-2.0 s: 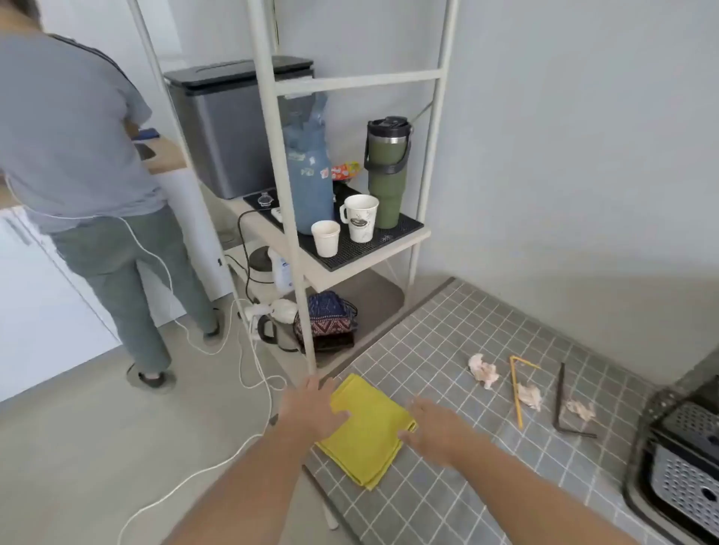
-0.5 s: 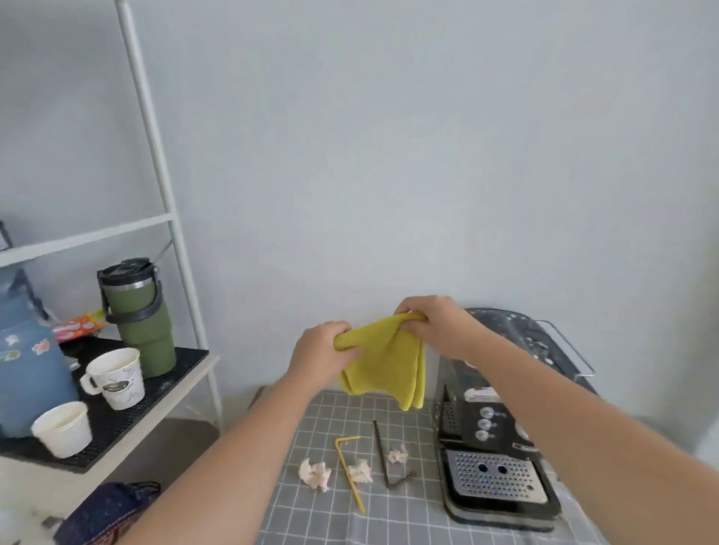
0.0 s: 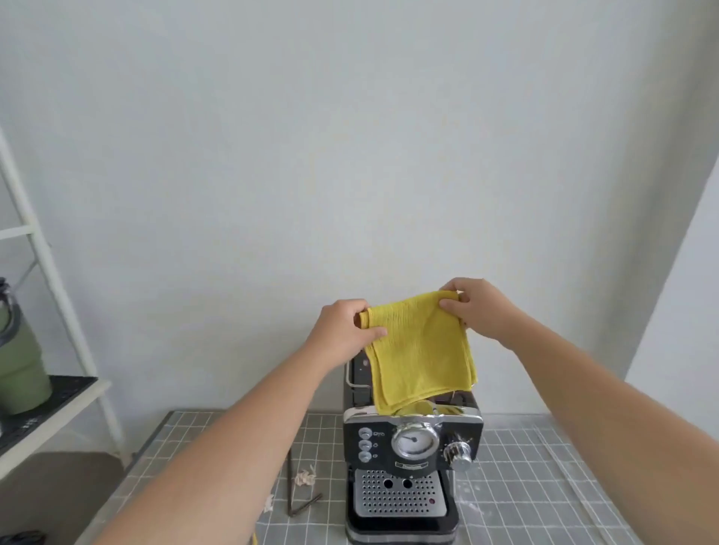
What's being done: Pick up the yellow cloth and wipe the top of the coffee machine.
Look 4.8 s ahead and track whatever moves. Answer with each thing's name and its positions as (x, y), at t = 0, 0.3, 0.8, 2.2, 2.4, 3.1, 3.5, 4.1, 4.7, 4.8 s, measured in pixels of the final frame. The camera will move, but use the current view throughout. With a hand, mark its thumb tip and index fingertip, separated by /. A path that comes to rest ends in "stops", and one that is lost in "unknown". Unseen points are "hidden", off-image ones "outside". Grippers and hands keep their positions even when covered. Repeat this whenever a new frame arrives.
yellow cloth: (419, 352) (414, 363) (401, 371) (395, 353) (402, 371) (396, 346) (403, 392) (406, 390) (397, 376) (397, 370)
left hand: (387, 331)/(367, 333) (381, 350)/(373, 344) (359, 343)/(357, 325) (352, 343)/(358, 323) (354, 343)/(360, 324) (351, 342)/(359, 324) (353, 342)/(359, 322) (353, 341)/(353, 318) (356, 342)/(357, 326) (357, 347)/(356, 326)
right hand: (443, 300)/(439, 304) (436, 319)/(420, 314) (376, 365)/(413, 328) (362, 351)/(372, 325) (383, 371)/(374, 344) (373, 343)/(382, 318) (376, 379)/(377, 356) (377, 386)/(371, 357) (378, 378)/(363, 359) (381, 363)/(378, 337)

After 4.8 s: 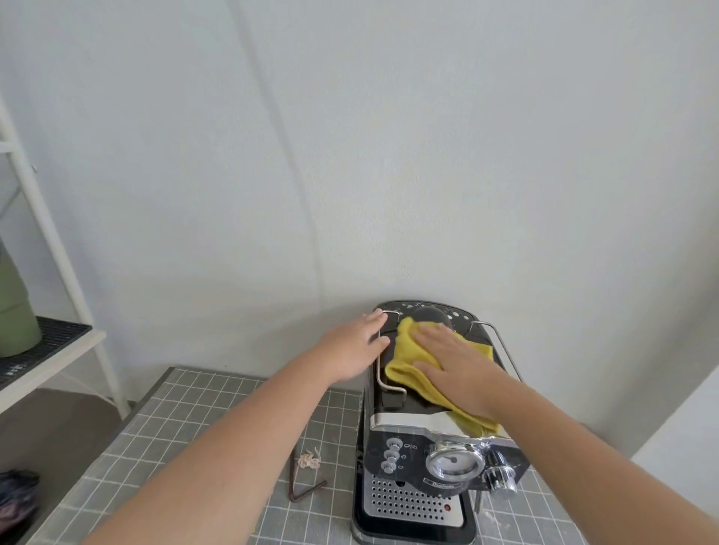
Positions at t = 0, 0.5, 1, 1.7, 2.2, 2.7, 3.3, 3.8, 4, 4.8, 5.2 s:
yellow cloth: (433, 371) (450, 371) (454, 392) (475, 357) (469, 363) (459, 399) (454, 393) (437, 324) (442, 321) (446, 322) (428, 322)
left hand: (385, 336)/(385, 310) (400, 337)/(388, 302) (403, 337)/(392, 303) (406, 337)/(389, 304) (398, 332)/(387, 305) (391, 333)/(380, 306) (394, 323)/(384, 294) (381, 326)/(373, 298) (378, 324)/(368, 298) stops
right hand: (414, 360)/(411, 327) (416, 357)/(452, 330) (442, 382)/(461, 348) (441, 329)/(483, 328) (438, 337)/(456, 321) (423, 383)/(417, 348) (428, 393)/(397, 362) (407, 315)/(397, 298) (412, 309)/(406, 301) (423, 306)/(419, 304) (420, 300)/(421, 318)

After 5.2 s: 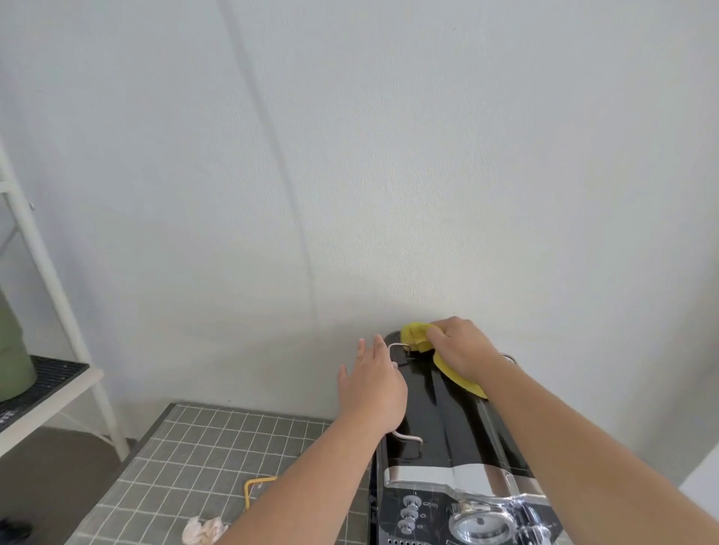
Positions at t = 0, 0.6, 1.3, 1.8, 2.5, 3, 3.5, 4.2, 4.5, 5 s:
yellow cloth: (442, 354) (437, 345) (433, 350) (432, 350) (457, 344) (459, 367) (452, 369) (451, 361) (463, 407) (439, 349)
left hand: (388, 360)/(376, 331) (390, 361)/(374, 331) (390, 360)/(374, 331) (391, 359)/(374, 330) (390, 359)/(388, 335) (392, 359)/(390, 332) (392, 368)/(390, 338) stops
right hand: (433, 331)/(434, 350) (419, 332)/(413, 334) (412, 338)/(399, 331) (420, 339)/(403, 328) (425, 335)/(461, 333) (432, 363)/(457, 337) (420, 360)/(434, 329) (425, 349)/(431, 329) (430, 402)/(430, 374) (420, 347)/(414, 338)

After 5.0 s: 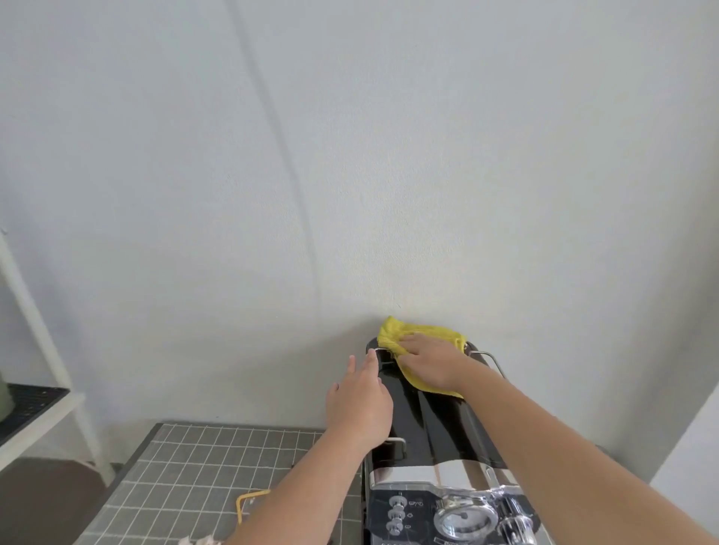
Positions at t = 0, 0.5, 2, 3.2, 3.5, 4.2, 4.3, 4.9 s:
yellow cloth: (421, 352) (428, 341) (410, 352) (430, 336) (395, 342) (430, 348) (425, 354) (418, 366)
left hand: (376, 375)/(373, 344) (378, 375)/(374, 342) (378, 374)/(373, 342) (377, 375)/(373, 344) (377, 376)/(373, 343) (375, 372)/(370, 356) (374, 371)/(365, 358) (372, 379)/(359, 343)
right hand: (402, 351)/(397, 343) (414, 342)/(420, 329) (415, 346)/(404, 339) (421, 328)/(428, 333) (391, 333)/(380, 329) (410, 356)/(410, 335) (404, 371)/(400, 343) (412, 377)/(395, 357)

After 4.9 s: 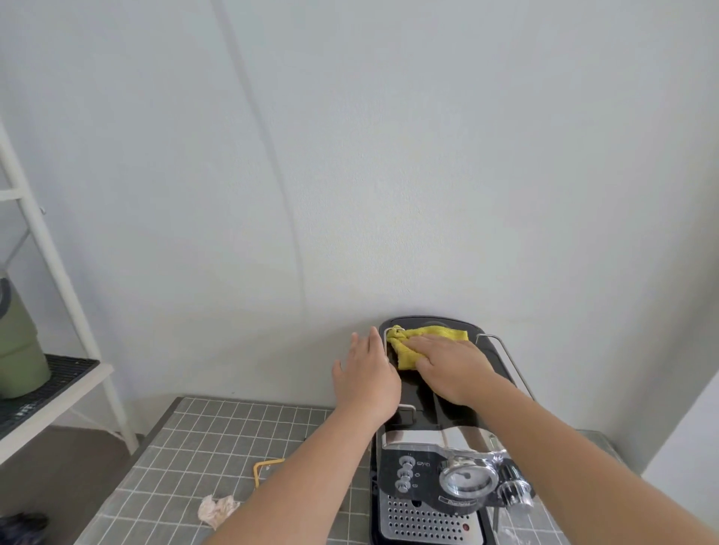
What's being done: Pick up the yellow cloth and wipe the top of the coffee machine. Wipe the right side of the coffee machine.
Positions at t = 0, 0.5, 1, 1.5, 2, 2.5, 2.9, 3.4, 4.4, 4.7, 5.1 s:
yellow cloth: (425, 345) (449, 392) (455, 416) (562, 370) (537, 414) (490, 338) (504, 363) (542, 418) (530, 418) (551, 447) (557, 450)
left hand: (382, 355)/(370, 323) (392, 363)/(391, 333) (391, 366)/(394, 334) (468, 357)/(452, 324) (460, 362)/(449, 335) (460, 349)/(449, 321) stops
right hand: (418, 354)/(402, 336) (445, 394)/(414, 371) (439, 441)/(419, 393) (548, 353)/(526, 334) (531, 399)/(527, 422) (493, 315)/(481, 337) (510, 351)/(487, 338) (539, 411)/(515, 381) (525, 420)/(510, 412) (551, 445)/(513, 415) (554, 442)/(527, 407)

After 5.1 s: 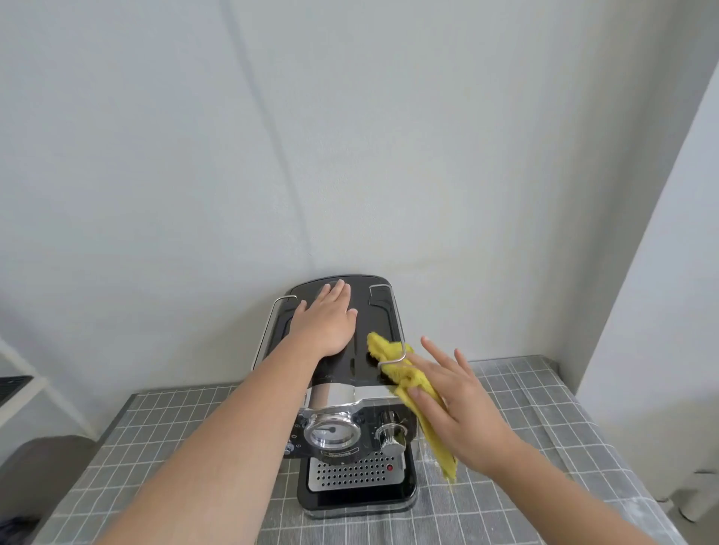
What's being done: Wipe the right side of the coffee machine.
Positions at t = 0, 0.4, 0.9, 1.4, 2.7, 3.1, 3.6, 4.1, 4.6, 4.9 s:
yellow cloth: (411, 389) (396, 303) (394, 302) (430, 354) (384, 398) (411, 397) (411, 433) (407, 415) (408, 357) (410, 400)
left hand: (350, 306)/(345, 281) (350, 307)/(346, 281) (350, 307)/(346, 282) (346, 300)/(343, 280) (264, 337)/(269, 309) (355, 314)/(349, 287) (413, 304)/(396, 278) (397, 299)/(394, 276) (400, 296)/(396, 276) (397, 282)/(391, 269)
right hand: (407, 382)/(387, 352) (400, 295)/(384, 280) (390, 285)/(385, 270) (432, 317)/(428, 343) (390, 452)/(357, 395) (412, 355)/(392, 360) (413, 418)/(420, 373) (413, 367)/(404, 354) (398, 325)/(406, 303) (411, 382)/(414, 352)

